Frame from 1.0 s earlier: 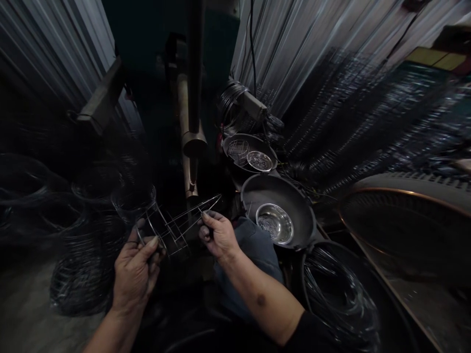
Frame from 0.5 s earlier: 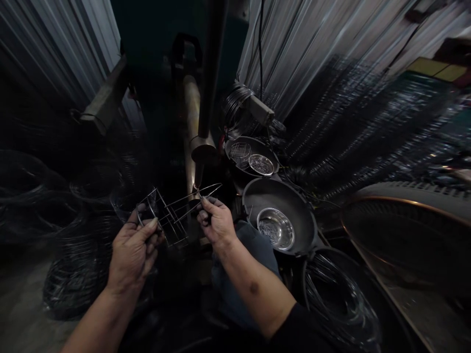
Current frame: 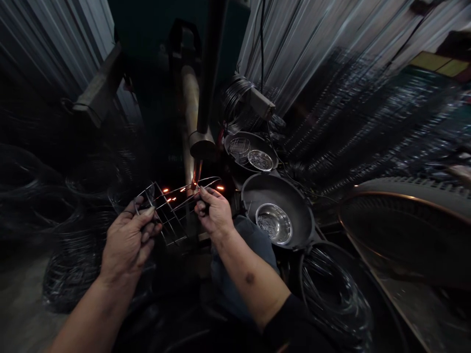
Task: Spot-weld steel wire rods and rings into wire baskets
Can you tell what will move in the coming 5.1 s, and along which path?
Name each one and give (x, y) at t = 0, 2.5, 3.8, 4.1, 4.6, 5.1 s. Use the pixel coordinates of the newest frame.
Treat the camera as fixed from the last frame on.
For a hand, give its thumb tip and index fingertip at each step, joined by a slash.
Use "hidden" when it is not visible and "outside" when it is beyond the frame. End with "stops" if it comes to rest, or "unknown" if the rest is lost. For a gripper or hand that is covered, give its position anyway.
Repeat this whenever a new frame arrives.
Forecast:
wire basket with long loop handle: (163, 212) (174, 244) (159, 245) (178, 233) (194, 242) (187, 222)
left hand: (155, 209)/(147, 200) (161, 246)/(153, 239) (148, 248)/(145, 241) (159, 244)/(159, 244) (194, 245)/(190, 230) (190, 228)/(189, 211)
right hand: (198, 189)/(202, 192) (279, 228)/(279, 230) (202, 219)/(206, 221) (206, 214)/(208, 216) (208, 231)/(209, 232) (206, 217)/(209, 218)

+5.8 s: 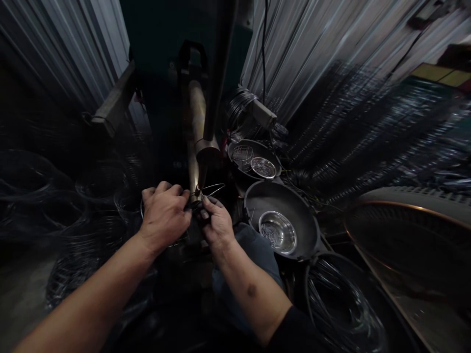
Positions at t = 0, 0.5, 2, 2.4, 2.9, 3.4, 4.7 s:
wire basket with long loop handle: (180, 208) (181, 212) (165, 220) (168, 240) outside hidden hidden
left hand: (190, 206)/(189, 202) (190, 204)/(187, 206) (186, 198)/(182, 192) (184, 223)/(180, 218) outside unknown
right hand: (202, 198)/(206, 198) (204, 195)/(207, 196) (179, 231)/(181, 229) (174, 261)/(177, 254) unknown

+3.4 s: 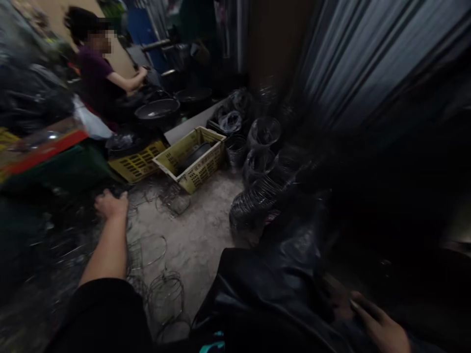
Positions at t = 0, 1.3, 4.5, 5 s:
right hand: (355, 303)/(355, 307) (347, 292)/(343, 276) unknown

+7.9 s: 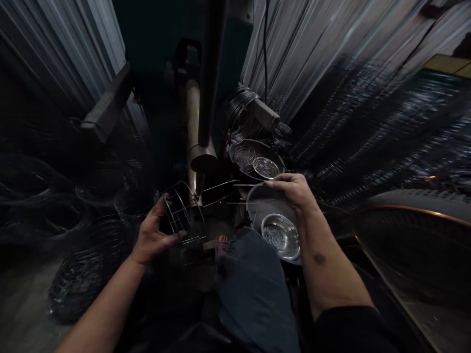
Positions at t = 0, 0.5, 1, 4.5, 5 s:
bent U-shaped wire rod: (234, 192) (219, 190) (217, 188) (220, 193) (221, 192)
right hand: (261, 182)/(265, 185) (226, 192)/(232, 193) (224, 186)/(229, 187) (231, 182)/(232, 180) (231, 183)/(232, 180)

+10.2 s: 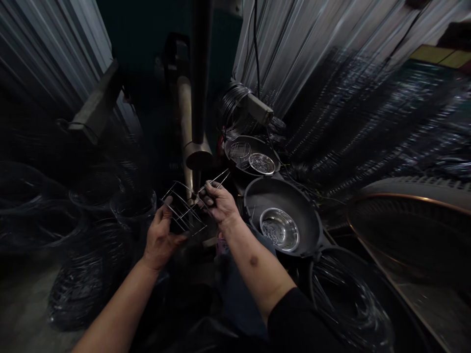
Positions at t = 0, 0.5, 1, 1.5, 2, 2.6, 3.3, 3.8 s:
round wire basket frame: (184, 209) (184, 209) (186, 208) (187, 212) (182, 209) (182, 203) (180, 202) (179, 226)
bent U-shaped wire rod: (215, 184) (215, 184) (217, 182) (217, 183) (213, 179) (212, 175) (210, 171) (207, 187)
left hand: (190, 227)/(169, 197) (192, 227)/(171, 197) (193, 226)/(176, 197) (193, 231)/(175, 204) (191, 227)/(171, 201) (191, 222)/(172, 198) (193, 221)/(173, 197) (192, 241)/(164, 216)
right hand: (204, 183)/(208, 185) (204, 182)/(208, 185) (205, 182)/(209, 185) (214, 183)/(220, 187) (207, 183)/(214, 184) (204, 175)/(211, 176) (203, 175)/(210, 177) (204, 188)/(206, 192)

